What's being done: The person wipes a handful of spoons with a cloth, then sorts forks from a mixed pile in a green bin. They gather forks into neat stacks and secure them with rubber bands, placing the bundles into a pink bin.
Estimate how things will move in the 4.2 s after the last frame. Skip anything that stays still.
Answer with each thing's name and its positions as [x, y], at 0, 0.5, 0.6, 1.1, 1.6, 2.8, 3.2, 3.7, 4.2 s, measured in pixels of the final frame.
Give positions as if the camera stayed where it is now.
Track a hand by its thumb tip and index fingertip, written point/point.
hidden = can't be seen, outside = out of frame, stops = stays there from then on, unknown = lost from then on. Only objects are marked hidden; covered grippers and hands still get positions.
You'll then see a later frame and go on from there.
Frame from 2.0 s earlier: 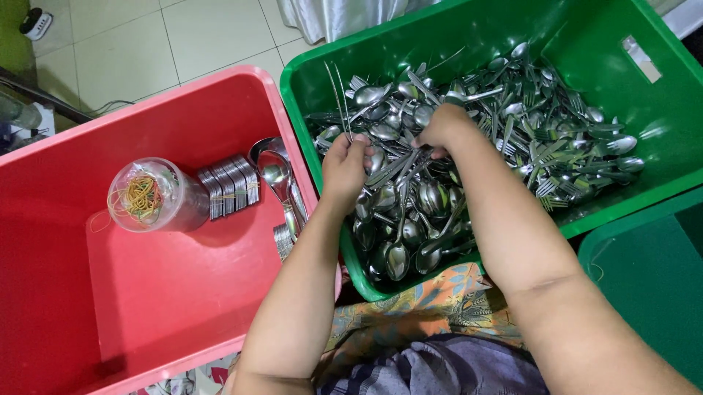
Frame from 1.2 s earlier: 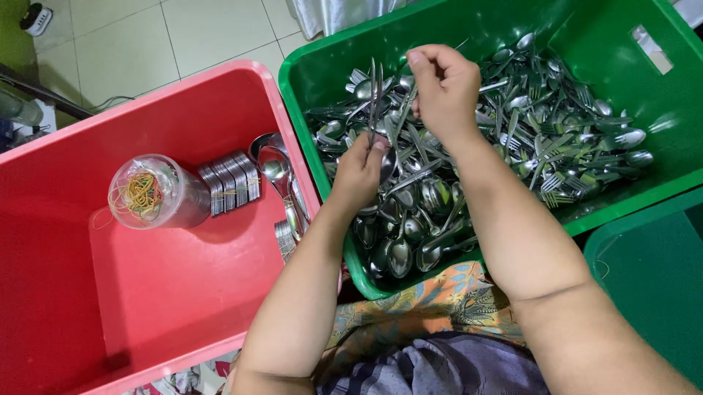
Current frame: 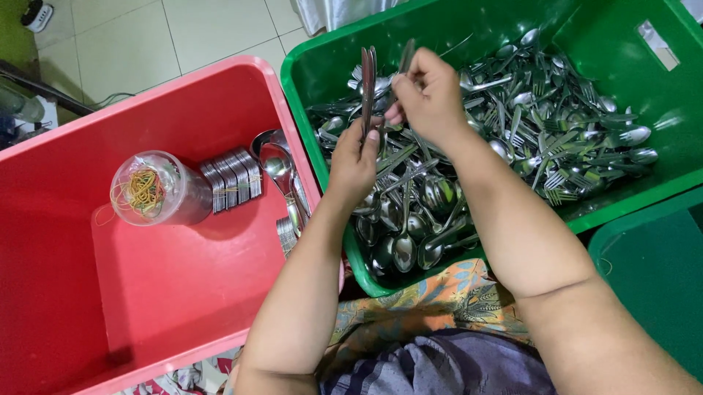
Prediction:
bunch of metal spoons: [367, 108] [335, 116] [335, 114] [364, 112] [388, 119] [362, 117] [342, 122] [335, 129] [332, 129]
left hand: [377, 135]/[386, 127] [356, 126]/[358, 130] [357, 127]/[358, 130] [376, 143]/[373, 142] [396, 177]/[382, 151] [370, 134]/[378, 135] [369, 137]/[360, 131] [352, 130]/[351, 134] [353, 128]/[351, 135]
right hand: [396, 78]/[399, 88] [393, 193]/[393, 183] [397, 193]/[396, 180] [405, 144]/[407, 148] [402, 132]/[399, 135] [391, 95]/[389, 99] [393, 136]/[376, 116] [403, 129]/[405, 114] [380, 134]/[381, 141]

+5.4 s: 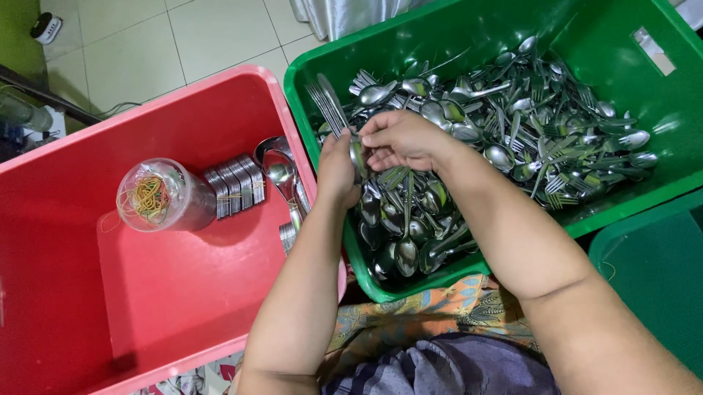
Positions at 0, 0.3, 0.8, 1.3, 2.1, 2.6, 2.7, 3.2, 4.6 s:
left hand: [341, 128]/[350, 130] [361, 136]/[358, 135] [365, 141]/[358, 136] [368, 143]/[361, 139] [350, 130]/[347, 132] [356, 134]/[350, 135] [352, 133]/[350, 137] [354, 130]/[344, 132] [372, 135]/[355, 130]
right hand: [366, 140]/[362, 139] [393, 121]/[391, 118] [420, 120]/[436, 103] [394, 136]/[404, 135] [376, 157]/[380, 144] [387, 132]/[391, 137] [376, 142]/[378, 151] [372, 166]/[372, 165] [374, 147]/[365, 153]

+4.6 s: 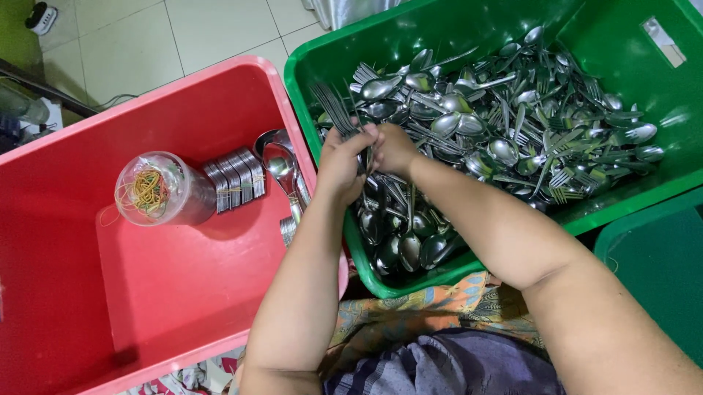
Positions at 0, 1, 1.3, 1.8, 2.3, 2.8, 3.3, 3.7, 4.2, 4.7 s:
bunch of metal spoons: [345, 125] [345, 125] [334, 126] [336, 124] [337, 124] [365, 123] [345, 123] [347, 124] [365, 123] [346, 124]
metal spoon: hidden hidden hidden hidden [392, 136] [388, 120] hidden hidden hidden hidden
left hand: [374, 128]/[356, 123] [372, 137]/[358, 129] [362, 138]/[346, 126] [364, 140]/[348, 125] [364, 140]/[350, 125] [390, 152]/[375, 133] [368, 131]/[356, 125] [372, 129]/[360, 125] [390, 143]/[378, 135] [373, 129]/[358, 129]
right hand: [375, 140]/[366, 147] [408, 152]/[399, 148] [389, 134]/[388, 133] [393, 107]/[390, 110] [396, 116]/[401, 126] [391, 102]/[393, 117] [399, 141]/[411, 133] [401, 138]/[405, 138] [381, 124]/[380, 118] [377, 152]/[374, 148]

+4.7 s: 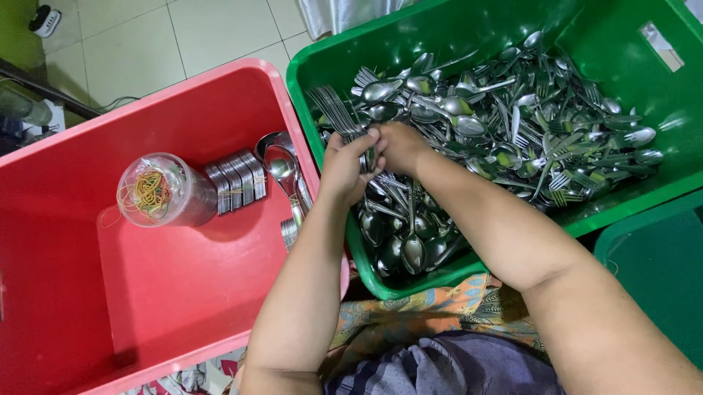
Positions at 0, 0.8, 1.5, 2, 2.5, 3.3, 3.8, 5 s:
bunch of metal spoons: [346, 125] [353, 120] [349, 123] [366, 125] [355, 122] [375, 125] [365, 126] [349, 125]
metal spoon: [412, 227] [412, 227] [415, 220] [405, 133] hidden hidden hidden hidden
left hand: [374, 131]/[359, 130] [374, 128]/[365, 130] [371, 133]/[360, 131] [383, 150]/[376, 136] [379, 135]/[367, 131] [391, 152]/[386, 138] [385, 144]/[379, 135] [366, 129]/[349, 131]
right hand: [377, 153]/[374, 149] [378, 119]/[370, 118] [407, 180]/[413, 177] [409, 86]/[409, 91] [404, 140]/[409, 145] [408, 85]/[415, 97] [404, 102]/[400, 104] [383, 125]/[376, 135]

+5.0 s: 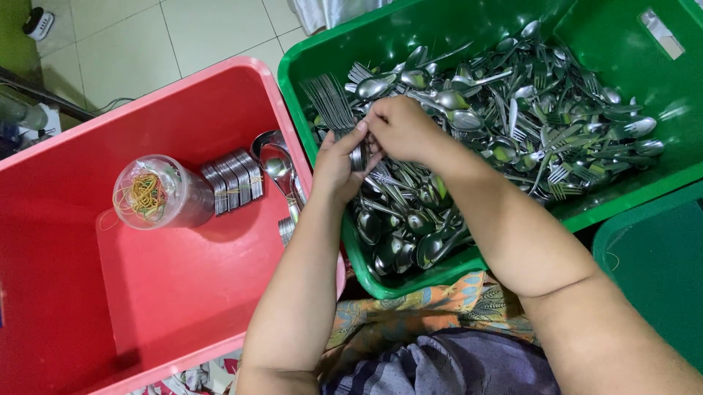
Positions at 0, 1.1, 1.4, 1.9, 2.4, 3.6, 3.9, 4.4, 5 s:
bunch of metal spoons: [343, 121] [347, 115] [376, 123] [348, 120] [350, 120] [359, 118] [374, 121] [331, 116] [365, 116]
metal spoon: hidden [405, 116] [387, 118] hidden hidden hidden hidden hidden hidden
left hand: [360, 125]/[344, 127] [372, 141]/[360, 128] [394, 153]/[387, 136] [372, 132]/[352, 130] [368, 131]/[355, 129] [385, 148]/[370, 133] [392, 153]/[384, 134] [362, 127]/[348, 124] [395, 149]/[377, 134]
right hand: [377, 121]/[370, 131] [400, 64]/[394, 64] [390, 79]/[388, 79] [404, 140]/[404, 139] [402, 78]/[399, 78] [372, 86]/[365, 81] [390, 83]/[393, 56] [381, 156]/[377, 146] [397, 76]/[386, 67]

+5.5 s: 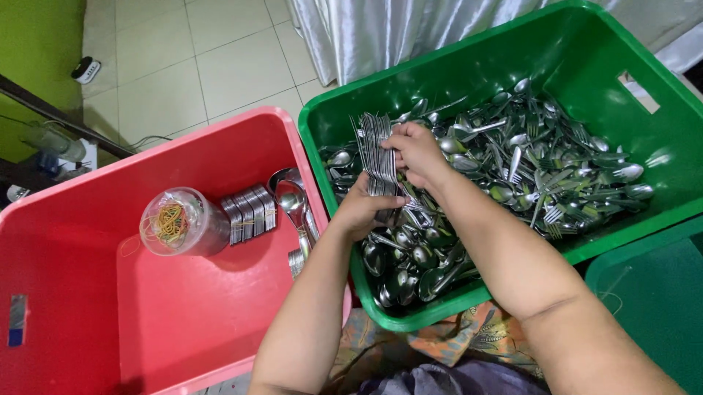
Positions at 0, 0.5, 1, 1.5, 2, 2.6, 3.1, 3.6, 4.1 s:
bunch of metal spoons: [379, 162] [355, 154] [345, 153] [379, 159] [355, 152] [363, 150] [354, 154] [357, 154] [391, 159]
metal spoon: hidden hidden hidden hidden hidden hidden hidden [410, 171] [407, 156]
left hand: [406, 202]/[387, 179] [385, 177]/[369, 167] [374, 172]/[356, 163] [403, 194]/[388, 174] [386, 175]/[367, 163] [394, 183]/[376, 168] [386, 176]/[366, 165] [390, 180]/[369, 168] [413, 199]/[397, 181]
right hand: [382, 145]/[390, 134] [389, 154]/[390, 156] [402, 162]/[395, 168] [405, 117]/[405, 114] [422, 163]/[422, 162] [385, 149]/[383, 146] [402, 185]/[404, 184] [396, 131]/[393, 131] [408, 119]/[407, 123]

